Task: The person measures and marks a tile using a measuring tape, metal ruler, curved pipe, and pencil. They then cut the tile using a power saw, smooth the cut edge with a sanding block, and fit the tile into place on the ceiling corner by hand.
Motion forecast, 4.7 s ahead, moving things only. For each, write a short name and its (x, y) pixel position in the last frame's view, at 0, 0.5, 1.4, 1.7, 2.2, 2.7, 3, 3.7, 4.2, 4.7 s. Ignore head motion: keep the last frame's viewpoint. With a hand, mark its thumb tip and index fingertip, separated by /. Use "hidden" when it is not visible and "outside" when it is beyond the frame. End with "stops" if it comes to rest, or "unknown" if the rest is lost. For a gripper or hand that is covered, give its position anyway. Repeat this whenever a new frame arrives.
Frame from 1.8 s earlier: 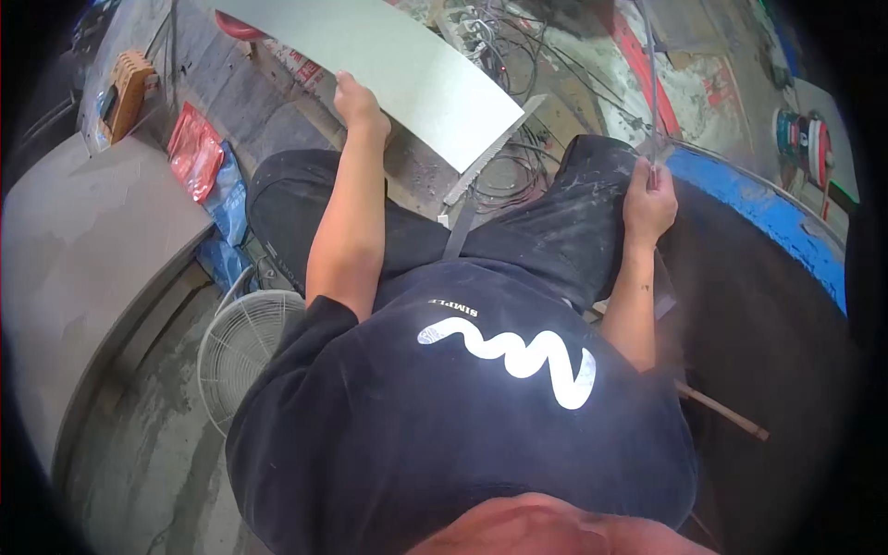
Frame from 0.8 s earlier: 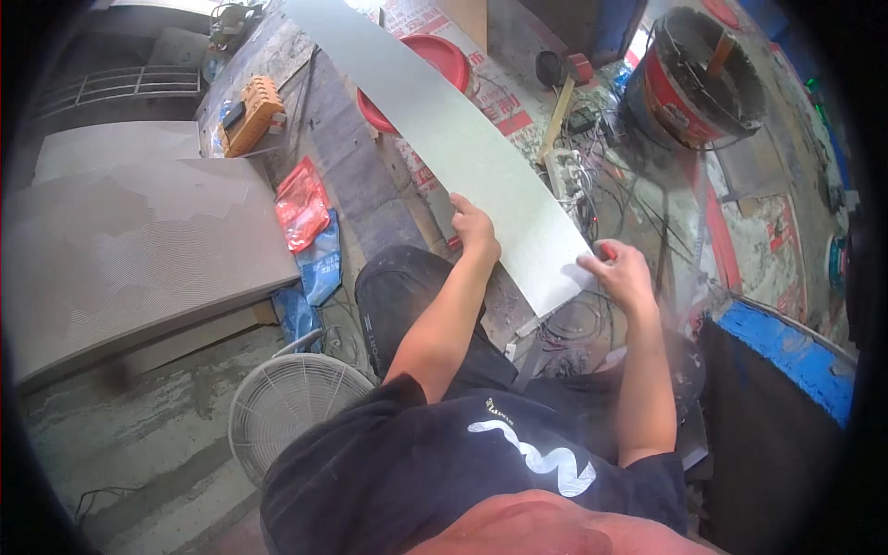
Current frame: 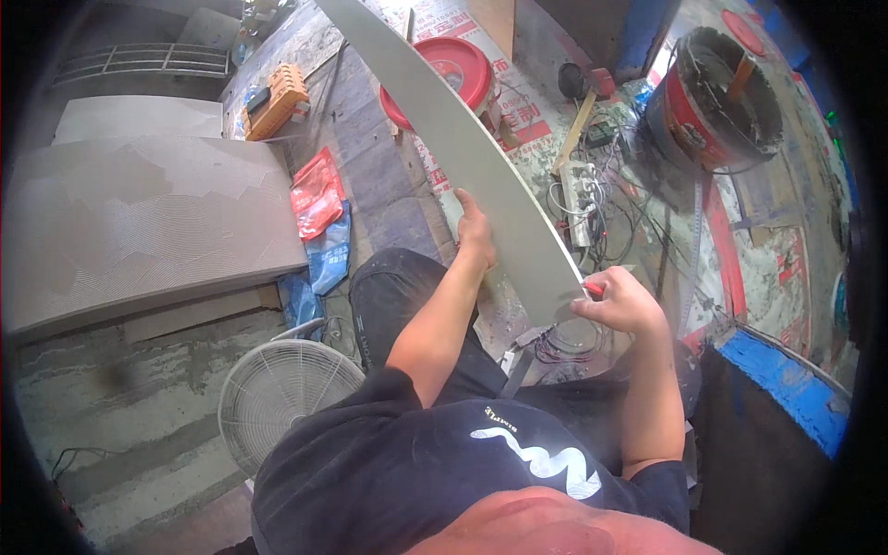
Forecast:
long pale tile strip: (455, 139) (463, 137) (442, 170) (445, 137) (413, 84) (402, 91) (407, 109) (399, 112) (373, 106) (365, 115)
red pencil: (594, 289) (594, 273) (609, 292) (546, 282) (541, 275) (565, 266) (546, 211) (532, 197) (484, 136) (424, 125)
left hand: (454, 186)/(490, 197) (474, 189)/(485, 200) (406, 184)/(428, 160) (378, 155)/(389, 107) (383, 100)/(380, 69) (437, 116)/(400, 71) (372, 127)/(383, 88) (378, 150)/(387, 114) (372, 142)/(408, 104) (378, 123)/(416, 94)
right hand: (578, 308)/(590, 303) (573, 288)/(592, 293) (609, 290)/(556, 245) (650, 180)/(538, 148) (568, 229)/(509, 91) (587, 222)/(538, 103) (533, 170)/(485, 129) (479, 230)/(433, 140) (367, 147)/(388, 106) (327, 160)/(351, 123)

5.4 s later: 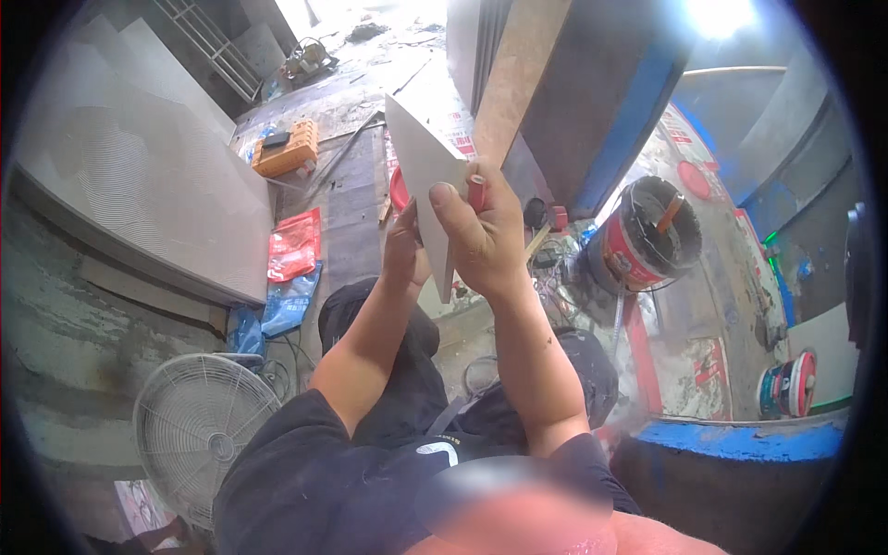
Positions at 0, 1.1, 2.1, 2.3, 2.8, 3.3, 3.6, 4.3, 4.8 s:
long pale tile strip: (423, 166) (449, 214) (463, 261) (467, 253) (470, 255) (468, 286) stops
measuring tape strip: (617, 319) (617, 319) (617, 319) (617, 319) (592, 316) (585, 212) (492, 264) (407, 339) (401, 416)
red pencil: (477, 194) (564, 287) (639, 358) (625, 384) (601, 361) (554, 319) (502, 275) (550, 309) (575, 328)
left hand: (415, 192)/(440, 179) (442, 224)/(455, 220) (456, 300)/(445, 301) (468, 299)/(452, 300) (465, 289)/(435, 266) (548, 387)/(560, 383) (589, 363)/(608, 333) (422, 360)/(419, 350) (399, 431)/(386, 436)
right hand: (434, 190)/(456, 200) (535, 269)/(533, 265) (630, 354)/(636, 361) (612, 379)/(615, 396) (602, 378)/(601, 385) (610, 233)/(609, 226) (426, 279)/(436, 278) (505, 331)/(513, 344) (555, 320)/(559, 321)

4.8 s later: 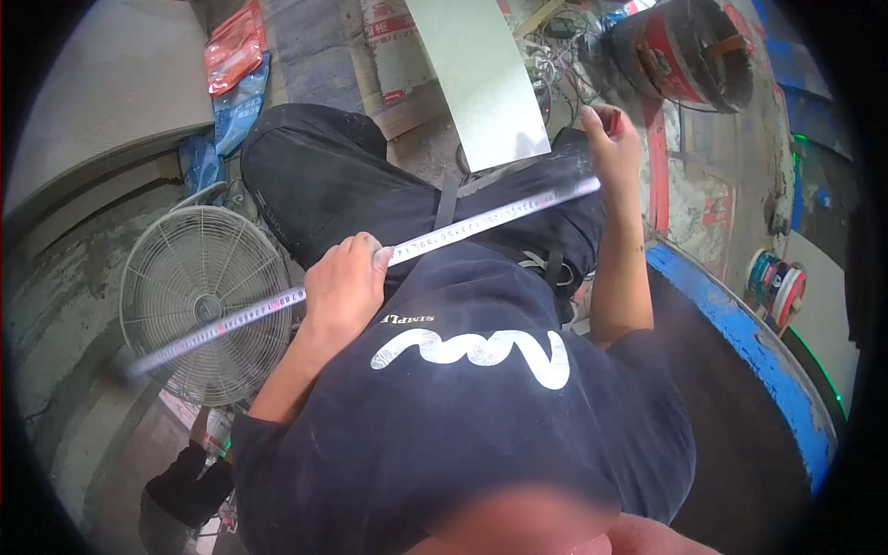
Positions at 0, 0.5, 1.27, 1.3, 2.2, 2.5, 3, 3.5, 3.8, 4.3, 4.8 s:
long pale tile strip: (469, 55) (469, 55) (469, 55) (469, 30) outside outside stops
measuring tape strip: (386, 257) (429, 263) (397, 162) (400, 162) (402, 126) (402, 129) (404, 133) (406, 127) stops
red pencil: (613, 125) (619, 136) (554, 82) (547, 87) (513, 85) (513, 85) (513, 87) (521, 82) stops
left hand: (386, 252)/(370, 259) (395, 277)/(378, 279) (427, 87)/(410, 95) (430, 83)/(411, 92) (417, 52)/(408, 64) (427, 61)/(412, 74) (430, 64)/(418, 73) (444, 71)/(431, 73) stops
right hand: (590, 108)/(590, 109) (600, 125)/(597, 131) (532, 74)/(532, 85) (525, 83)/(526, 95) (485, 80)/(495, 90) (488, 84)/(507, 79) (490, 84)/(505, 85) (505, 76)/(522, 86) (503, 76)/(518, 88) stops

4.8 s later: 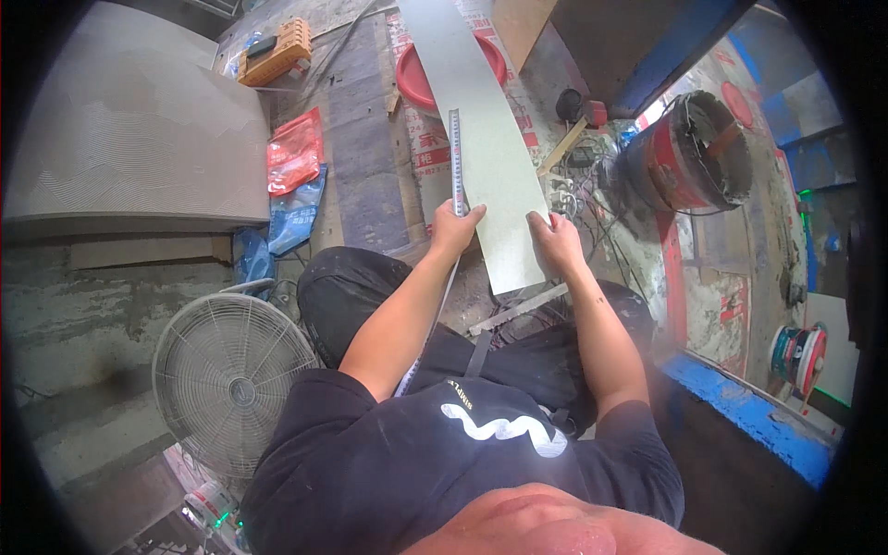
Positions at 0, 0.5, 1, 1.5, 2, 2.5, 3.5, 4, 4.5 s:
long pale tile strip: (469, 108) (472, 109) (472, 109) (473, 108) (473, 108) (474, 110) (475, 106) (472, 116) (489, 158)
measuring tape strip: (454, 271) (454, 272) (453, 271) (454, 271) (453, 272) (452, 274) (427, 290) (272, 284) (302, 171)
left hand: (482, 209)/(471, 211) (482, 209)/(472, 213) (483, 209)/(472, 211) (483, 208)/(473, 211) (482, 208)/(472, 209) (482, 209)/(471, 212) (468, 201)/(453, 211) (263, 143)/(248, 152) (319, 179)/(307, 183)

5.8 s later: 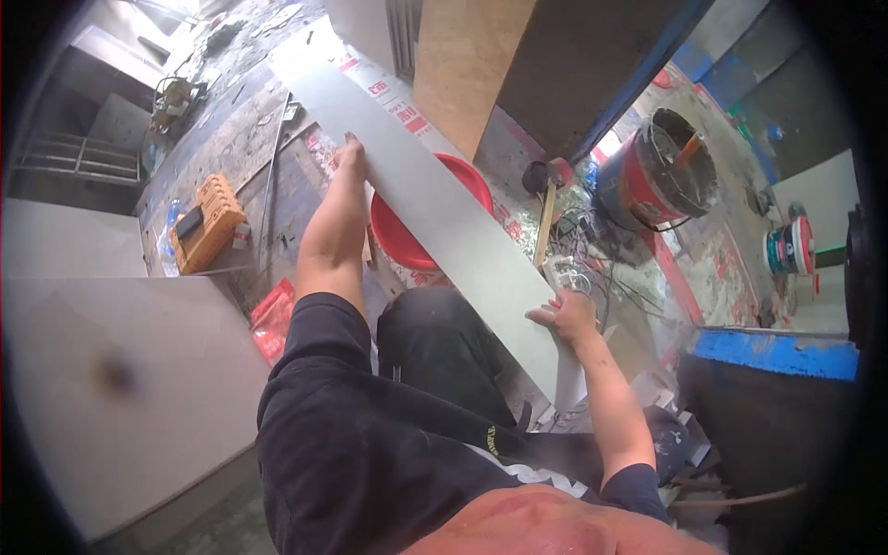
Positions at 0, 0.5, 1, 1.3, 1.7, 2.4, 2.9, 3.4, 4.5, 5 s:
long pale tile strip: (416, 187) (423, 112) (328, 63) (363, 26) (520, 212) (476, 260) (453, 235) (453, 235) (452, 233) (448, 224)
measuring tape strip: hidden hidden hidden hidden hidden hidden hidden (367, 332) (327, 395) outside
red pencil: (555, 304) (583, 321) (591, 233) hidden (753, 389) (615, 348) (637, 329) (653, 324) (610, 351) (597, 358)
left hand: (351, 132)/(351, 149) outside unknown
right hand: (532, 318)/(558, 312) (558, 312)/(584, 316) (529, 218)/(552, 205) unknown

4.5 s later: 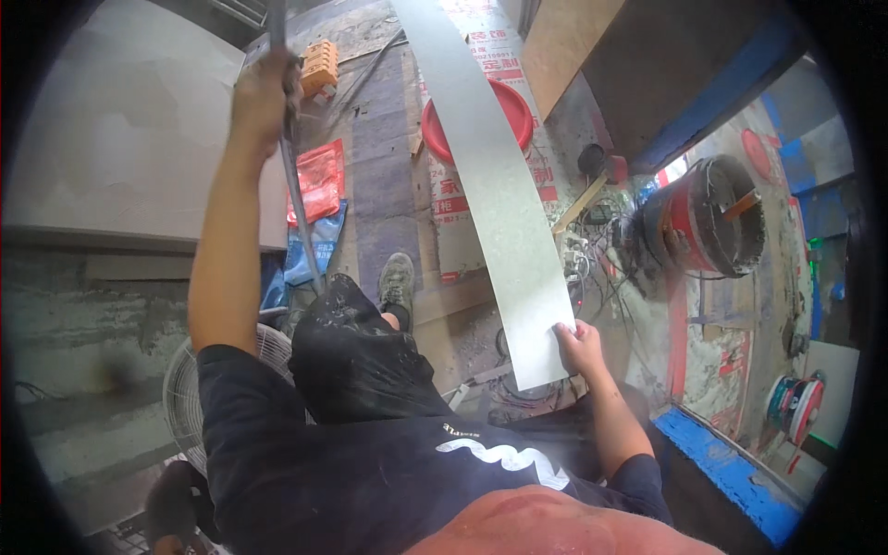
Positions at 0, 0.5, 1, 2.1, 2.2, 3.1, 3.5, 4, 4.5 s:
long pale tile strip: (483, 153) (483, 144) (488, 151) (483, 120) (486, 121) (486, 140) (498, 122) (525, 34) (520, 10)
measuring tape strip: (291, 166) (97, 284) (242, 285) (464, 324) (460, 321) (441, 184) (446, 176) (517, 240) (532, 205)
red pencil: (574, 330) (560, 330) hidden (541, 328) (540, 329) (534, 328) (581, 333) (654, 290) hidden
right hand: (559, 326)/(562, 333) (542, 324)/(541, 331) (542, 322)/(543, 328) (524, 323)/(542, 330) (518, 327)/(539, 334) (511, 326)/(533, 329) (557, 331)/(580, 339) (626, 293)/(650, 292) (648, 271)/(651, 265)

